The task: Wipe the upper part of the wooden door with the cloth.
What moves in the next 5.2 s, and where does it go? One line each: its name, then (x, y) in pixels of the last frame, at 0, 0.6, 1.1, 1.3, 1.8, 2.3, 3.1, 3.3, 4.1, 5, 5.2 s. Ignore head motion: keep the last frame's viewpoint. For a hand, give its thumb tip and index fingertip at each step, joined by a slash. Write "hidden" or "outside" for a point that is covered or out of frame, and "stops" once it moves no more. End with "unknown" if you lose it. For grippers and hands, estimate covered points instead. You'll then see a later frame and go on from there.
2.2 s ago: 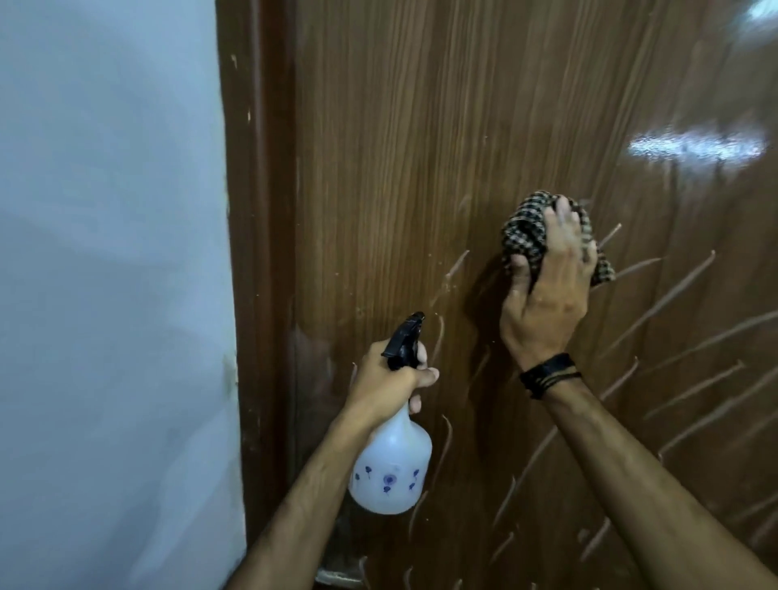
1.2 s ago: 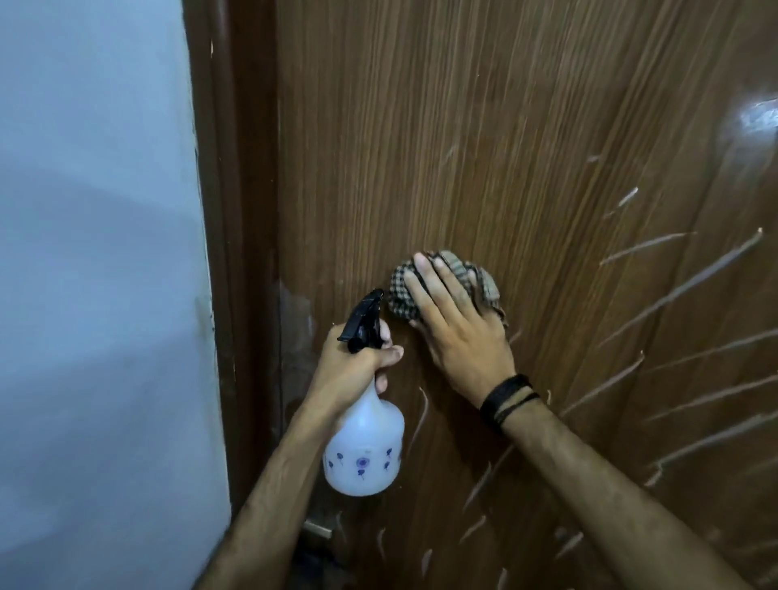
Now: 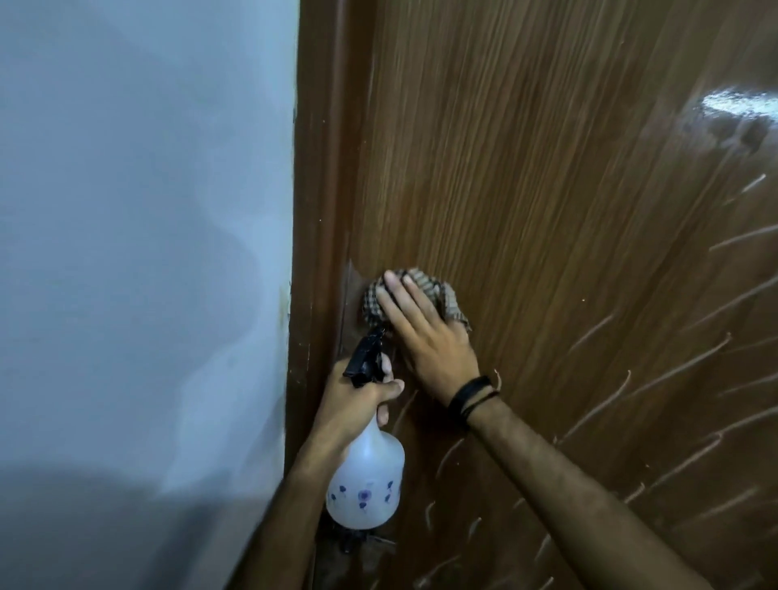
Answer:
white spray bottle with black trigger: (367, 446) (367, 465) (355, 478) (355, 486) (365, 495) (383, 520) (349, 529) (345, 529) (441, 536) (449, 544) (459, 553)
checkered cloth: (413, 302) (412, 293) (394, 257) (383, 343) (384, 308) (426, 331) (385, 403) (390, 319) (577, 311) (496, 422) (534, 338)
left hand: (399, 383)/(393, 376) (390, 404)/(381, 395) (373, 410)/(365, 406) (375, 418)/(367, 412) (384, 431)/(379, 422) (403, 451)/(395, 448) (371, 460)/(366, 453) (367, 463)/(360, 456) (467, 479)/(462, 470) (470, 484)/(468, 476) (476, 491)/(474, 477)
right hand: (406, 331)/(388, 286) (402, 326)/(384, 281) (376, 284)/(369, 242) (392, 361)/(351, 341) (380, 331)/(354, 302) (420, 356)/(400, 321) (403, 418)/(361, 400) (390, 346)/(366, 311) (546, 320)/(571, 292) (489, 438)/(479, 404) (505, 352)/(518, 321)

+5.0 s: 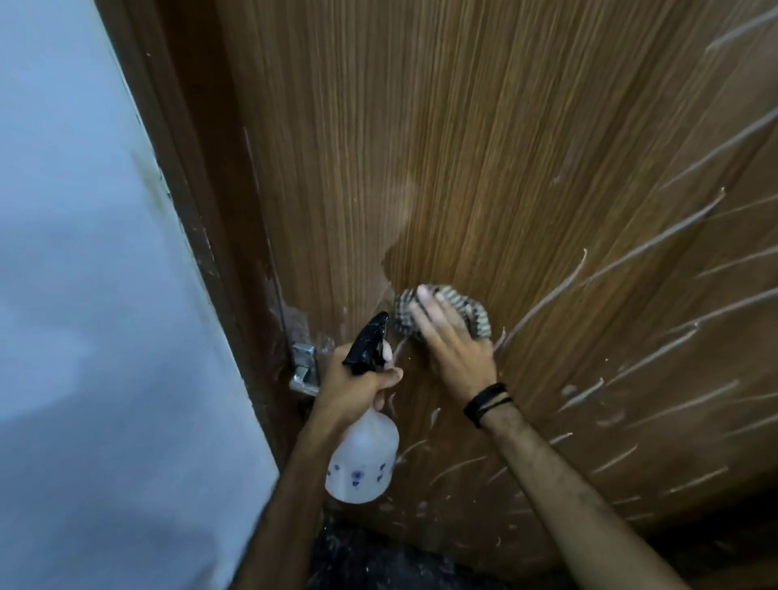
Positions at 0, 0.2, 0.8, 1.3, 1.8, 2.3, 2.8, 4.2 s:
white spray bottle with black trigger: (365, 426) (371, 434) (415, 438) (473, 428) (461, 412) (506, 411) (594, 365) (582, 225)
checkered cloth: (441, 315) (470, 214) (530, 283) (574, 334) (586, 282) (700, 213) outside outside
left hand: (396, 373)/(392, 366) (400, 380)/(397, 366) (449, 386)/(447, 379) (521, 394)/(514, 386) (508, 376)/(505, 367) (557, 374)/(546, 360) (658, 312)/(637, 300) (677, 131)/(659, 120)
right hand: (438, 333)/(418, 296) (438, 233)/(446, 192) unknown

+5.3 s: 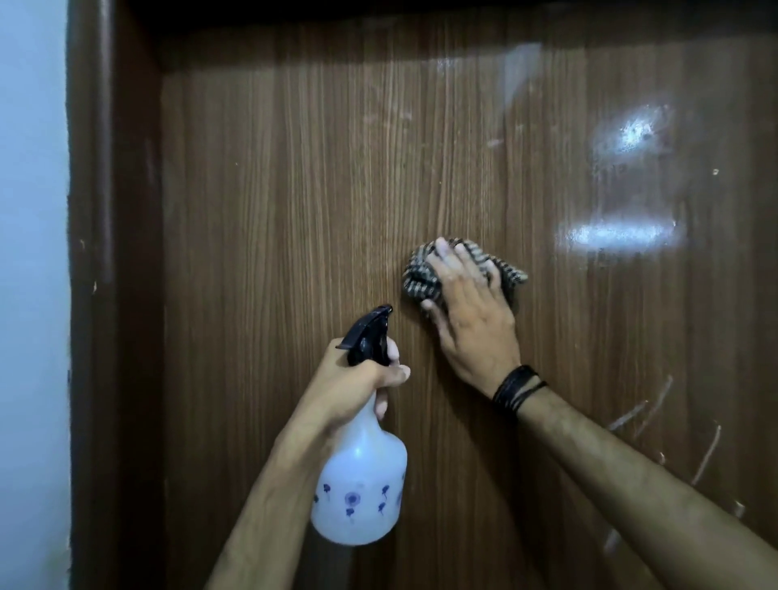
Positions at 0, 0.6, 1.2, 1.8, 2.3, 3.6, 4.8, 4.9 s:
white spray bottle with black trigger: (362, 444) (366, 319) (384, 282) (535, 318) (610, 389) outside outside outside
checkered cloth: (459, 273) (416, 206) (399, 155) (635, 178) (733, 253) (655, 364) (771, 415) (771, 444)
left hand: (403, 372)/(401, 359) (408, 249)/(404, 231) (427, 217)/(426, 199) (586, 261)/(585, 247) (653, 330)/(651, 314) (611, 540)/(603, 532) outside outside
right hand: (432, 297)/(436, 254) (391, 246)/(379, 206) (387, 188)/(373, 137) (604, 196)/(617, 152) (694, 266)/(711, 223) (623, 380)/(635, 338) (748, 422)/(764, 388) (744, 450)/(771, 415)

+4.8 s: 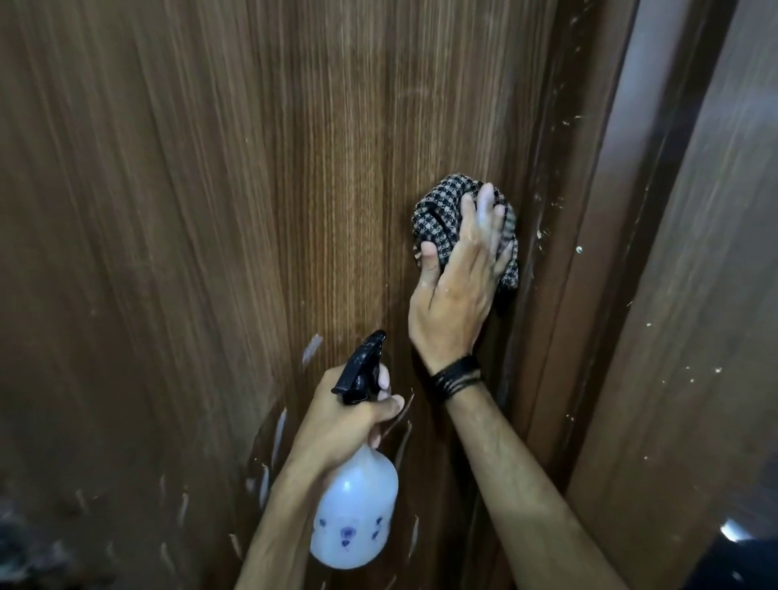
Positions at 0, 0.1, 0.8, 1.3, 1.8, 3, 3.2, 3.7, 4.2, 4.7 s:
white spray bottle with black trigger: (357, 468) (358, 471) (333, 490) (326, 510) (295, 522) outside outside outside outside outside
checkered cloth: (464, 231) (462, 263) (457, 318) (409, 344) (337, 328) (314, 386) (318, 464) (281, 453) (404, 416) (439, 412)
left hand: (394, 399)/(382, 394) (393, 401)/(381, 399) (368, 422)/(355, 417) (351, 442)/(340, 435) (318, 454)/(308, 443) (299, 526)/(284, 524) (284, 526)/(272, 514) (250, 525)/(241, 517) (340, 548)/(333, 535) (390, 561)/(383, 552)
right hand: (437, 239)/(471, 202) (435, 270)/(472, 233) (431, 319)/(470, 287) (381, 359)/(396, 319) (315, 348)/(316, 306) (294, 406)/(298, 364) (319, 485)/(288, 450) (285, 472)/(249, 445) (385, 432)/(396, 396) (420, 422)/(441, 384)

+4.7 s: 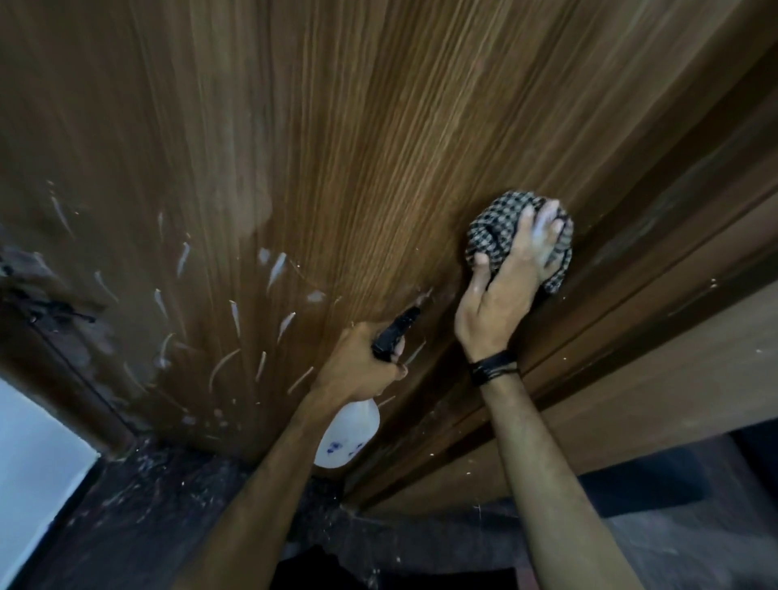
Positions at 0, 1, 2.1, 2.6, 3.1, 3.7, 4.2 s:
white spray bottle with black trigger: (357, 401) (292, 416) (192, 388) (160, 387) (151, 376) (69, 356) (23, 341)
checkered cloth: (519, 241) (406, 320) (316, 278) (255, 275) (186, 234) (125, 180) (104, 159)
left hand: (401, 367)/(397, 358) (324, 376)/(320, 363) (237, 356)/(231, 339) (199, 347)/(184, 334) (189, 336)/(175, 323) (111, 317)/(101, 298) (72, 307)/(56, 287)
right hand: (492, 245)/(536, 210) (386, 333)/(388, 299) (320, 302)/(284, 256) (282, 304)/(217, 258) (197, 260)/(142, 230) (131, 206)/(74, 156) (117, 192)/(56, 126)

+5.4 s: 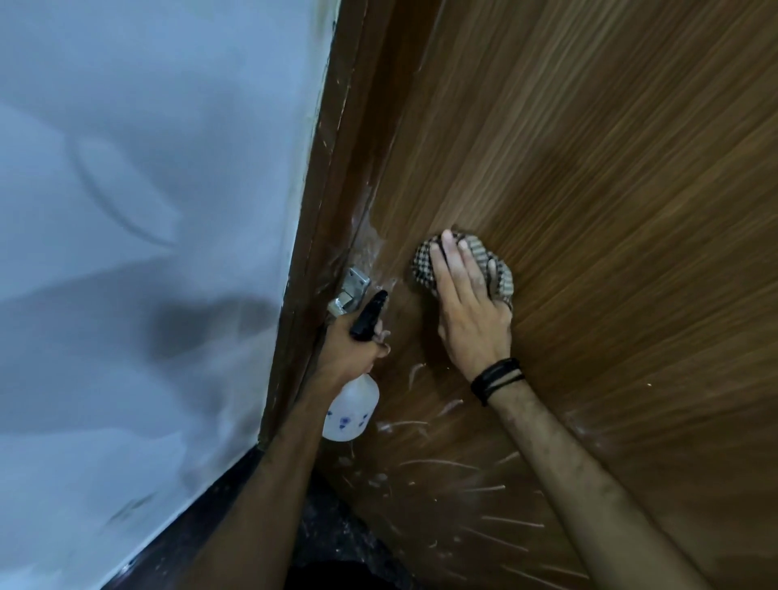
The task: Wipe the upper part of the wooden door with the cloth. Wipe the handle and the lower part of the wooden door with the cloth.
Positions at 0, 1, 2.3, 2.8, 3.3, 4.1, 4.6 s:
white spray bottle with black trigger: (354, 380) (316, 358) (338, 327) (354, 234) (350, 285) (353, 424) (349, 411)
checkered cloth: (462, 268) (406, 236) (473, 97) outside (449, 163) (416, 294) (403, 320)
left hand: (384, 348)/(383, 335) (349, 328)/(348, 311) (378, 298)/(376, 278) (400, 190)/(400, 162) (390, 244)/(391, 220) (375, 385)/(375, 375) (368, 374)/(370, 362)
right hand: (457, 298)/(444, 244) (406, 262)/(387, 218) (453, 132)/(455, 57) (507, 10)/outside (443, 198)/(423, 152) (412, 313)/(387, 288) (396, 348)/(376, 330)

